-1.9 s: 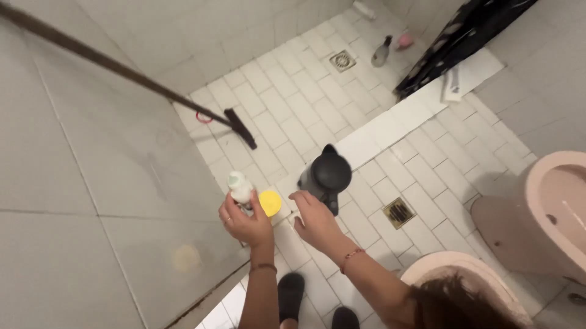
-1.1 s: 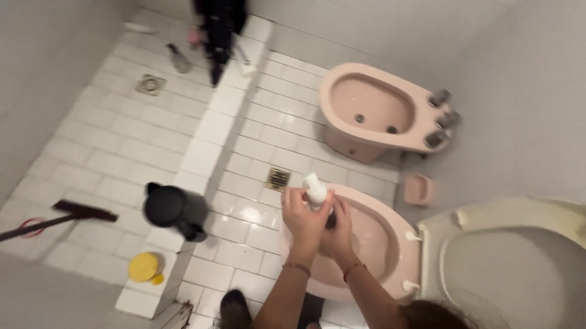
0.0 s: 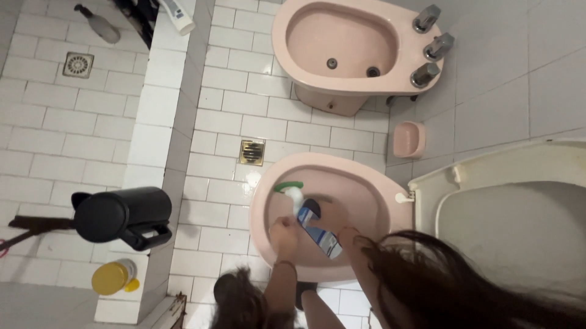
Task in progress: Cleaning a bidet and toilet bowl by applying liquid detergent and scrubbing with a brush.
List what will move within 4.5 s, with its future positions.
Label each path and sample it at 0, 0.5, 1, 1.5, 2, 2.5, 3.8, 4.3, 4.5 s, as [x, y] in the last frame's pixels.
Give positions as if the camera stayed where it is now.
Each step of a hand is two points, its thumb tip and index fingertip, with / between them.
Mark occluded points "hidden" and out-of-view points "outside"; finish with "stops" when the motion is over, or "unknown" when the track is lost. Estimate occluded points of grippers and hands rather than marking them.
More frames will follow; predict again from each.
toilet cleaner bottle with blue label: [316, 229] [352, 236] [367, 243] [340, 235] [331, 239] [327, 236] [397, 223] [347, 248] [342, 264]
left hand: [292, 221]/[289, 219] [300, 228]/[301, 227] [293, 217]/[291, 215] [284, 222]/[281, 221] [283, 224]/[282, 222] [281, 228]/[280, 226] [292, 233]/[289, 231] [289, 232]/[286, 230] [293, 231]/[290, 229]
right hand: [304, 223]/[313, 206] [338, 229]/[343, 232] [357, 237]/[361, 240] [348, 220]/[360, 230] [326, 232]/[339, 241] [328, 227]/[335, 235] [384, 229]/[384, 224] [340, 244]/[353, 243] [339, 251]/[351, 256]

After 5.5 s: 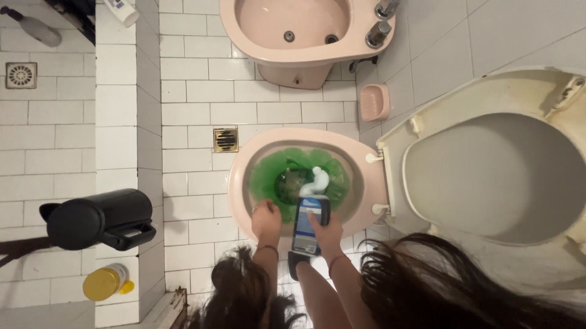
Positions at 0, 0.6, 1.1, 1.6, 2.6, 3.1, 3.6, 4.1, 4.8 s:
toilet cleaner bottle with blue label: [310, 219] [320, 211] [244, 182] [83, 85] outside outside outside outside [337, 7]
left hand: [275, 208]/[272, 205] [283, 193]/[285, 189] [163, 173]/[166, 159] [20, 79]/[42, 48] outside outside outside outside outside
right hand: [310, 212]/[321, 220] [314, 218]/[334, 208] [230, 193]/[260, 193] [68, 104]/[118, 77] outside outside outside outside outside/[328, 3]

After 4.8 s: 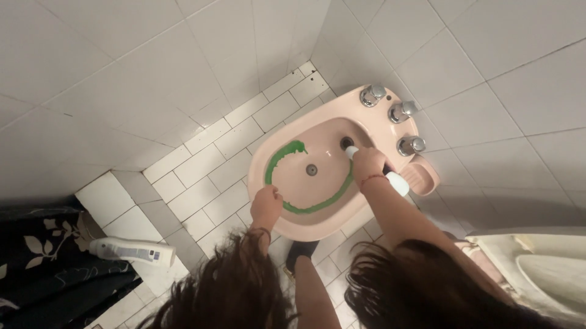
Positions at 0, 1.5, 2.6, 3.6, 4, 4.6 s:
toilet cleaner bottle with blue label: [380, 172] [321, 214] [341, 199] [387, 195] outside outside
left hand: [277, 195]/[276, 190] [287, 207]/[286, 201] [318, 179]/[316, 175] [391, 164]/[389, 161] [550, 308]/[538, 289] outside
right hand: [363, 166]/[366, 169] [318, 202]/[330, 214] [338, 192]/[345, 205] [371, 196]/[380, 188] [490, 326]/[515, 328] outside

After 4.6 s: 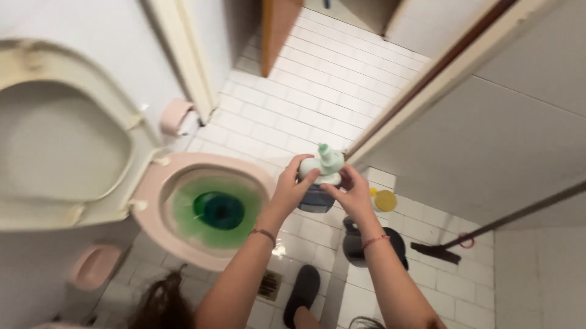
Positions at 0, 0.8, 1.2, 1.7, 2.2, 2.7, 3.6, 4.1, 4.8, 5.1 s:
toilet cleaner bottle with blue label: [319, 181] [411, 155] [404, 169] [399, 177] [398, 176] [397, 178] [399, 150] stops
left hand: [320, 169]/[313, 157] [411, 156]/[404, 144] [372, 167]/[369, 157] [362, 168]/[361, 159] [370, 169]/[371, 160] [375, 176]/[375, 168] [348, 133]/[348, 123] [243, 74]/[234, 61] [164, 46]/[132, 35] [172, 43]/outside
right hand: [316, 187]/[330, 163] [414, 157]/[420, 146] [411, 172]/[416, 163] [411, 180]/[415, 172] [407, 179]/[414, 173] [407, 183]/[410, 177] [355, 125]/[352, 111] [266, 68]/[242, 50] [193, 36]/[134, 13] [181, 40]/outside

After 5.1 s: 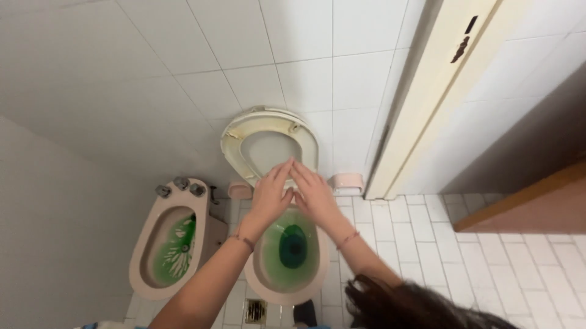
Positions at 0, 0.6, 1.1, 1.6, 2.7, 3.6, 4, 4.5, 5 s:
left hand: [292, 190]/[293, 160] [243, 180]/[235, 151] [241, 193]/[221, 175] [301, 222]/[278, 207] [311, 250]/[289, 238] [345, 195]/[327, 190] [345, 197]/[327, 192] [344, 199]/[327, 198] [341, 210]/[327, 206]
right hand: [296, 193]/[287, 166] [246, 175]/[233, 159] [243, 189]/[221, 184] [305, 207]/[286, 204] [310, 236]/[292, 234] [355, 177]/[338, 177] [346, 173]/[331, 174] [344, 176]/[332, 177] [335, 184]/[326, 185]

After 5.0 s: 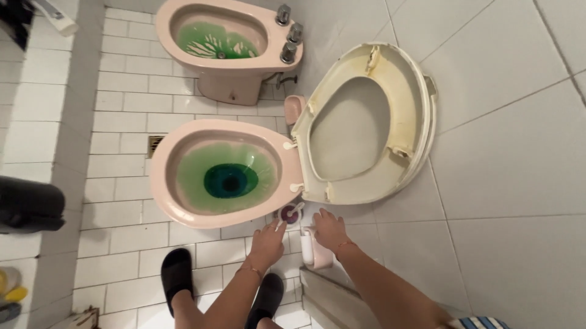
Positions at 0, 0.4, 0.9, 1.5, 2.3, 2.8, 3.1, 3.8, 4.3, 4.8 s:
white toilet brush with pink and purple bristles: [293, 212] [293, 212] [293, 212] [295, 212] [311, 230] [309, 222] [308, 222] [293, 214] [240, 182] [203, 194]
left hand: [279, 244]/[284, 222] [262, 233]/[272, 212] [261, 228]/[267, 207] [252, 205]/[247, 188] [244, 200]/[236, 180] [250, 207]/[242, 186] [251, 210]/[244, 189] [242, 216]/[235, 195] [232, 211]/[233, 197] [218, 208]/[223, 196]
right hand: [317, 231]/[315, 219] [310, 224]/[313, 216] [308, 218]/[301, 206] [306, 215]/[296, 209] [325, 232]/[327, 233] [324, 221]/[324, 224] [323, 218]/[323, 222] [307, 187]/[308, 189] [250, 187]/[250, 177] [216, 193]/[223, 188]

